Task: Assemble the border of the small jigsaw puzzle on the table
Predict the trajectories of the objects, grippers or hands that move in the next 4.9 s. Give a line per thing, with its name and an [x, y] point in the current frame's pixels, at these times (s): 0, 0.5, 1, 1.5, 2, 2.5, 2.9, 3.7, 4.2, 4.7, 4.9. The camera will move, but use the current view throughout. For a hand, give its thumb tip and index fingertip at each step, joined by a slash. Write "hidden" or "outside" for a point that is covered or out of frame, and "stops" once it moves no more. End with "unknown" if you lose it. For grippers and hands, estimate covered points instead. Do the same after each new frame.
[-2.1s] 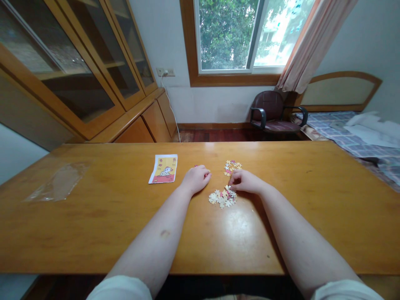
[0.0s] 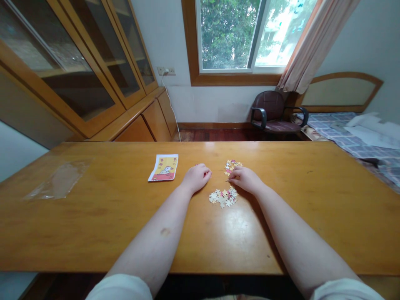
yellow patterned jigsaw piece: hidden [232, 188] [232, 188] [232, 188] [230, 178] hidden hidden hidden hidden hidden hidden
pale yellow jigsaw piece: hidden hidden hidden hidden hidden hidden [224, 191] [223, 180] [220, 178] [208, 171] [208, 175]
left hand: [210, 173]/[210, 178] [210, 173]/[209, 178] [210, 173]/[210, 177] [210, 173]/[209, 177] [210, 173]/[210, 177] [210, 173]/[210, 177] [210, 174]/[210, 177] [213, 176]/[216, 177] [213, 182]/[220, 181] [206, 174]/[208, 176] [206, 173]/[209, 174]
right hand: [230, 180]/[230, 182] [231, 178]/[230, 180] [232, 176]/[229, 178] [237, 187]/[228, 187] [238, 178]/[231, 179] [232, 183]/[228, 181] [226, 195]/[223, 193] [229, 177]/[226, 178] [229, 184]/[225, 185] [229, 191]/[225, 190] [228, 191]/[225, 190]

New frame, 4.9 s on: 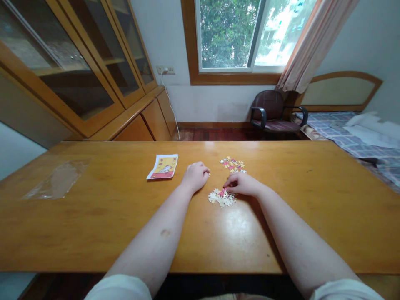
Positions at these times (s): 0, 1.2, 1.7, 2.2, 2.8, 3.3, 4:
pink jigsaw piece: [224, 191] [212, 176] [210, 176] [210, 176] hidden hidden hidden
yellow jigsaw piece: hidden hidden [226, 189] [224, 178] [223, 178] [208, 170] hidden
left hand: [206, 172]/[209, 174] [209, 176]/[213, 178] [207, 173]/[210, 174] [207, 172]/[210, 172] [213, 181]/[223, 179] [207, 175]/[209, 179] [205, 172]/[209, 174]
right hand: [227, 190]/[225, 189] [227, 191]/[225, 189] [228, 191]/[227, 191] [227, 179]/[227, 181] [229, 181]/[226, 181] [234, 192]/[230, 187] [235, 192]/[229, 190]

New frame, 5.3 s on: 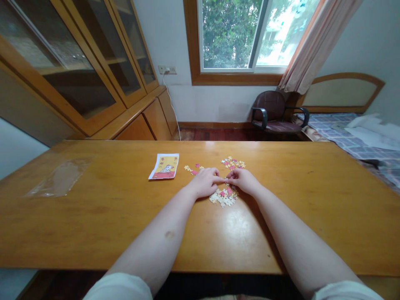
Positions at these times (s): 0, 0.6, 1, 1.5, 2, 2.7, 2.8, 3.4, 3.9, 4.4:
left hand: [215, 185]/[227, 182] [214, 180]/[223, 178] [209, 175]/[216, 173] [210, 173]/[214, 173] [209, 172]/[213, 173] [207, 170]/[209, 161] [208, 170]/[205, 159] [207, 170]/[198, 160] [210, 175]/[217, 174] [210, 175]/[217, 175]
right hand: [226, 182]/[228, 180] [231, 180]/[229, 180] [235, 177]/[234, 180] [232, 180]/[227, 177] [239, 177]/[232, 179] [227, 182]/[229, 167] [227, 180]/[229, 165] [234, 170]/[240, 156] [239, 185]/[232, 187] [236, 176]/[229, 174]

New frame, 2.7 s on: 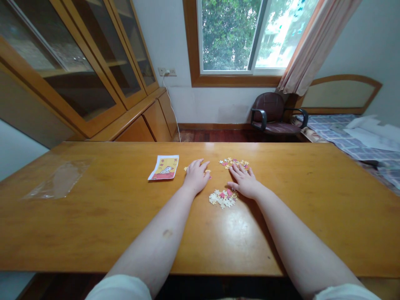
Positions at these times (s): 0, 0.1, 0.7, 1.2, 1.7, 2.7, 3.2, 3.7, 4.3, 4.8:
pink jigsaw piece: hidden hidden hidden hidden [228, 193] [228, 193] [218, 176] [214, 177] [209, 177] hidden
yellow jigsaw piece: hidden hidden hidden hidden [235, 194] [235, 194] [235, 194] [235, 194] [235, 194] [236, 182]
left hand: [207, 172]/[209, 163] [208, 172]/[205, 161] [207, 172]/[197, 161] [210, 177]/[216, 175] [210, 176]/[216, 176] [206, 171]/[210, 171] [212, 178]/[219, 177] [212, 177]/[216, 177] [210, 177]/[211, 175] [208, 175]/[210, 172]
right hand: [227, 183]/[228, 168] [227, 181]/[229, 166] [233, 171]/[240, 158] [239, 187]/[232, 189] [236, 177]/[229, 175] [230, 178]/[225, 173] [234, 178]/[229, 175] [237, 182]/[234, 182] [238, 194]/[234, 191] [239, 182]/[236, 182]

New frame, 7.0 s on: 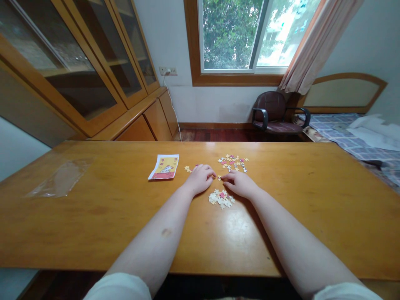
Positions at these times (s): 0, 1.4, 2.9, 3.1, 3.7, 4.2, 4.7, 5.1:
pale yellow jigsaw piece: [219, 178] [207, 170] hidden hidden hidden hidden hidden hidden
yellow jigsaw piece: hidden hidden hidden [221, 191] [225, 184] [221, 180] [220, 179] [208, 170]
left hand: [211, 177]/[216, 179] [203, 169]/[208, 169] [208, 175]/[212, 178] [204, 173]/[207, 177] [203, 170]/[208, 171] [210, 178]/[220, 178] [214, 181]/[222, 184] [205, 173]/[209, 177]
right hand: [226, 183]/[222, 180] [234, 199]/[237, 196] [230, 187]/[224, 188] [228, 192]/[221, 191] [228, 184]/[228, 185] [228, 181]/[224, 180] [223, 188]/[218, 189] [218, 192]/[215, 190]

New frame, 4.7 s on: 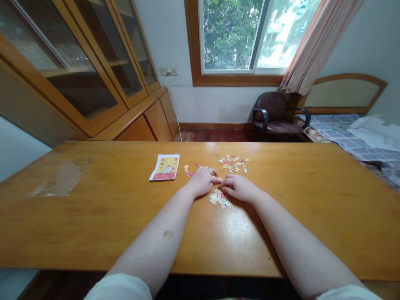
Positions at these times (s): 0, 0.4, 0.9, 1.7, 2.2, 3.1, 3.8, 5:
yellow jigsaw piece: [221, 179] [209, 171] hidden hidden hidden hidden hidden hidden
yellow jigsaw piece: hidden [216, 192] [219, 185] [228, 175] [234, 171] hidden hidden hidden
pink jigsaw piece: hidden hidden hidden [223, 194] [223, 194] [223, 194] [225, 194] [223, 180]
left hand: [215, 181]/[222, 184] [206, 174]/[210, 177] [205, 173]/[211, 173] [204, 171]/[210, 171] [203, 171]/[209, 170] [204, 172]/[210, 171] [206, 172]/[212, 172] [212, 178]/[218, 178]
right hand: [223, 189]/[219, 190] [218, 193]/[215, 191] [222, 183]/[223, 188] [234, 178]/[228, 178] [236, 174]/[233, 173] [223, 196]/[225, 195] [229, 191]/[228, 191] [232, 181]/[228, 183]

